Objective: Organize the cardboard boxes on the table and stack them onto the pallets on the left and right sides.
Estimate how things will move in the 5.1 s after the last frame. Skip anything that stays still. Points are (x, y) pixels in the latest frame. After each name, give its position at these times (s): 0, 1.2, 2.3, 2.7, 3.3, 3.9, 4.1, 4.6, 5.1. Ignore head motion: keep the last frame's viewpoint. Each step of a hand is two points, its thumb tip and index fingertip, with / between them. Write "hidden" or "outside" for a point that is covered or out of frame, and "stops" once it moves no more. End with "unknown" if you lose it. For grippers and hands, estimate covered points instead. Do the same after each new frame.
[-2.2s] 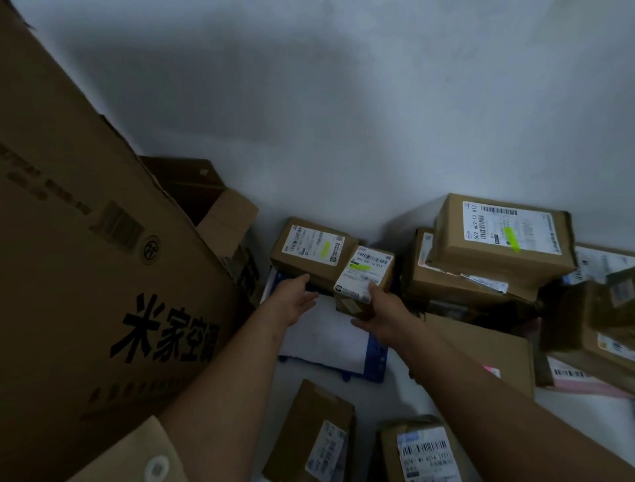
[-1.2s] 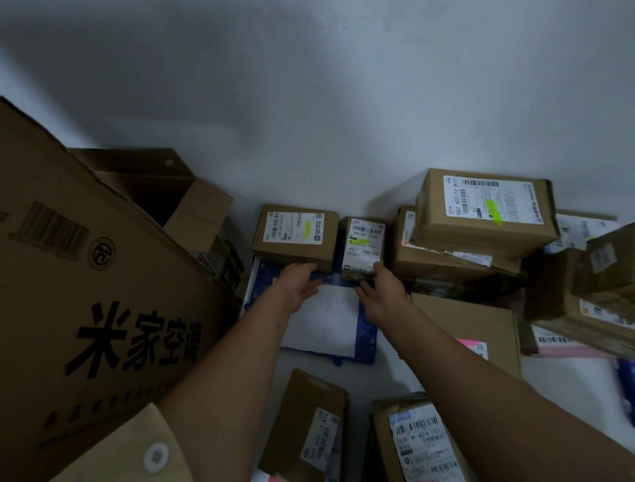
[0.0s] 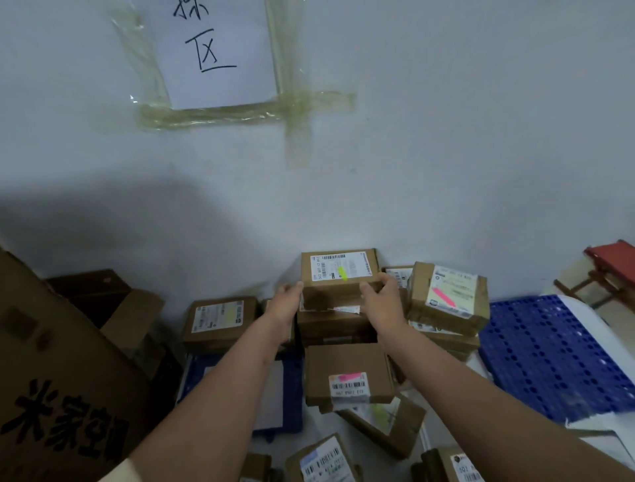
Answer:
medium brown box with yellow sticker: (340, 275) (228, 292) (217, 315) (217, 302) stops
left hand: (301, 283)/(293, 285) (197, 307)/(188, 319) (198, 323)/(198, 330) (205, 308)/(206, 315) (267, 340)/(266, 342) (307, 370)/(294, 371) (318, 350)/(307, 338) (457, 348)/(465, 341) (597, 474)/(575, 461)
right hand: (363, 283)/(377, 271) (337, 301)/(345, 292) (289, 318)/(297, 311) (296, 324)/(304, 316) (347, 342)/(354, 332) (405, 374)/(403, 371) (458, 373)/(460, 361) (567, 364)/(570, 359) (620, 442)/(614, 453)

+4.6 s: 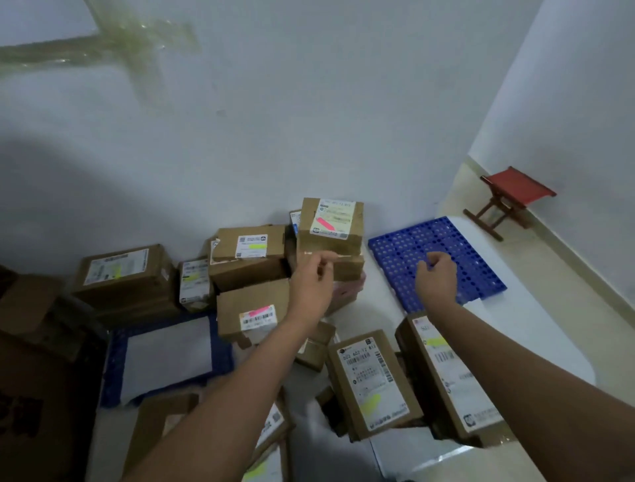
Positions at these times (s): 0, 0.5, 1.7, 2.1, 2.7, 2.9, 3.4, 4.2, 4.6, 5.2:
large brown box with big label and yellow sticker: (451, 376) (470, 373) (455, 298) (404, 303) (130, 349) (116, 366) (115, 349) (134, 334) stops
brown box with blue-cornered label and pink sticker: (270, 422) (270, 422) (270, 422) (270, 422) (270, 422) (270, 422) (270, 422) (270, 422) (250, 409) (247, 410)
left hand: (330, 263)/(337, 256) (439, 335)/(430, 332) (464, 272)/(432, 237) (390, 284)/(353, 232) (79, 371)/(121, 370) (57, 383)/(86, 398) (70, 356)/(84, 371) (137, 356)/(141, 357) (156, 398)/(165, 394) (218, 418)/(219, 405)
right hand: (423, 261)/(428, 257) (461, 311)/(462, 321) (486, 255)/(487, 269) (430, 235)/(430, 258) (242, 282)/(232, 303) (218, 292)/(212, 312) (203, 305)/(196, 323) (241, 324)/(234, 333) (253, 364)/(250, 367) (258, 388)/(266, 393)

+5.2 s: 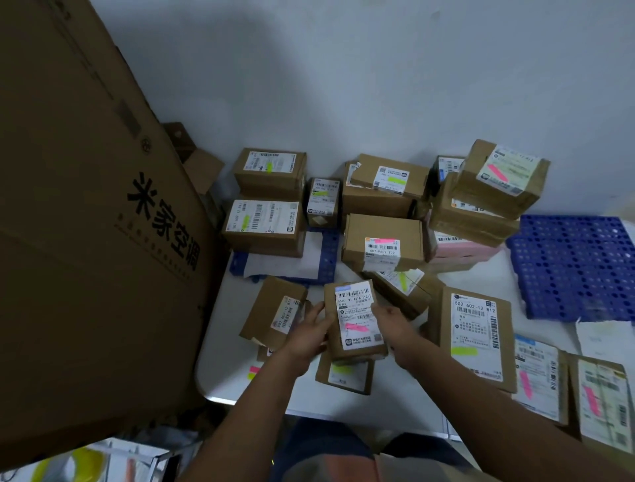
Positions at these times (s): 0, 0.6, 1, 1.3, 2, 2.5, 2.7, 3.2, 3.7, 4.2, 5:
brown box with blue-cornered label and pink sticker: (355, 318) (336, 264) (395, 155) (576, 101) outside (619, 228) (624, 223) (613, 217) stops
blue perforated plastic pallet: (573, 266) (573, 266) (573, 266) (573, 266) (573, 266) (573, 266) (573, 266) (573, 266) (563, 265) (580, 263) (587, 269)
left hand: (337, 312)/(334, 304) (318, 268)/(309, 245) (324, 147)/(339, 154) (468, 113)/(471, 118) (600, 219)/(594, 218) (547, 250)/(537, 249) (542, 251)/(531, 250) (541, 253)/(525, 249) (548, 266)/(520, 255) (560, 258)/(535, 247) (553, 284)/(539, 274)
right hand: (373, 304)/(374, 312) (354, 255)/(352, 267) (418, 161)/(400, 171) (599, 116)/(565, 127) outside (634, 225)/(617, 247) outside/(622, 242) outside outside outside (600, 356)/(631, 358)

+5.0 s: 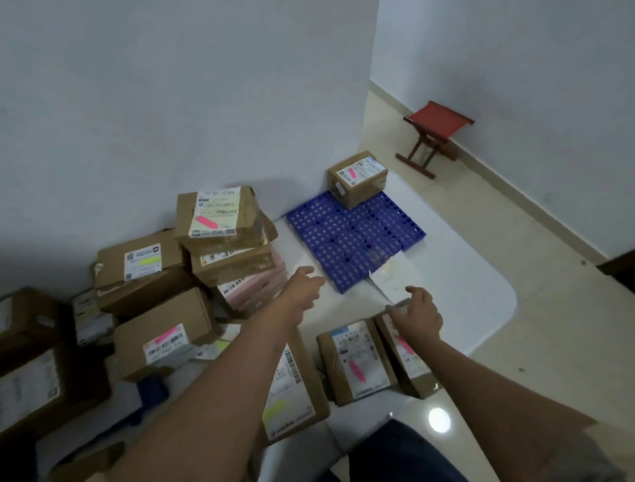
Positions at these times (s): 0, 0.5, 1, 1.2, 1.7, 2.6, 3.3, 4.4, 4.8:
taped box with yellowish label and pink sticker: (409, 353) (407, 336) (407, 336) (409, 326) (360, 250) (321, 225) (305, 203) (314, 188) (313, 190)
left hand: (321, 280)/(314, 271) (349, 308)/(340, 294) (345, 313)/(338, 297) (347, 311)/(338, 296) (320, 282)/(315, 274) (320, 244)/(321, 253) (300, 217)/(287, 217) (305, 187)/(300, 180) (174, 189)/(162, 169)
right hand: (388, 306)/(407, 290) (394, 372)/(441, 341) (399, 373)/(436, 342) (408, 369)/(439, 337) (364, 279)/(388, 250) (337, 217)/(350, 217) (337, 196)/(346, 197) (324, 192)/(333, 192) (274, 198)/(285, 199)

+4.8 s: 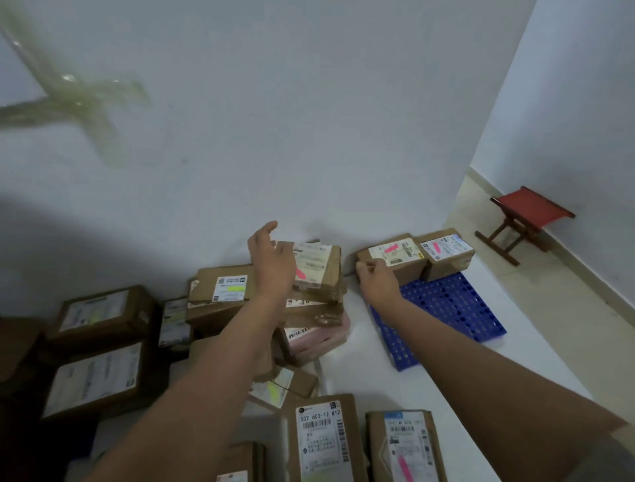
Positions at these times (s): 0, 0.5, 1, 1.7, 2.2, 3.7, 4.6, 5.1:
worn box with pale green label and pink sticker: (312, 267) (311, 269) (328, 249) (447, 261) (459, 241) (450, 230) stops
brown box with white label and pink sticker: (312, 309) (312, 309) (312, 309) (312, 309) (312, 309) (312, 309) (308, 295) (318, 294)
left hand: (281, 239)/(276, 221) (283, 265)/(279, 269) (307, 257)/(292, 258) (360, 248)/(353, 250) (380, 250)/(374, 244) (313, 252)/(309, 243) (281, 298)/(275, 295) (291, 303)/(279, 304)
right hand: (360, 263)/(368, 264) (340, 271)/(343, 272) (358, 256)/(353, 263) (453, 265)/(443, 279) (470, 240)/(459, 255) (410, 265)/(411, 275) (341, 293)/(336, 296) (350, 292)/(347, 300)

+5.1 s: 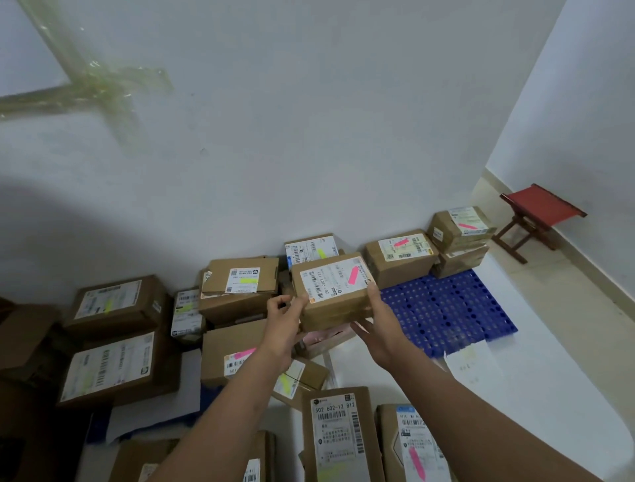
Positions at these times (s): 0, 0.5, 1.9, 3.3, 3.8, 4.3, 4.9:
brown box with white label and pink sticker: (334, 288) (402, 282) (413, 230) (413, 235) stops
wide brown box with barcode label and yellow sticker: (339, 437) (339, 437) hidden (343, 438) (338, 412) (274, 383) (115, 322)
left hand: (307, 296)/(294, 297) (329, 286)/(326, 288) (359, 257)/(355, 260) (315, 439)/(313, 415) (328, 445)/(293, 401) (254, 431)/(234, 401) (92, 348)/(61, 345)
right hand: (367, 287)/(362, 294) (421, 284)/(419, 297) (431, 237)/(426, 250) (386, 409)/(369, 421) (386, 385)/(365, 394) (341, 350)/(324, 354) (236, 298)/(231, 302)

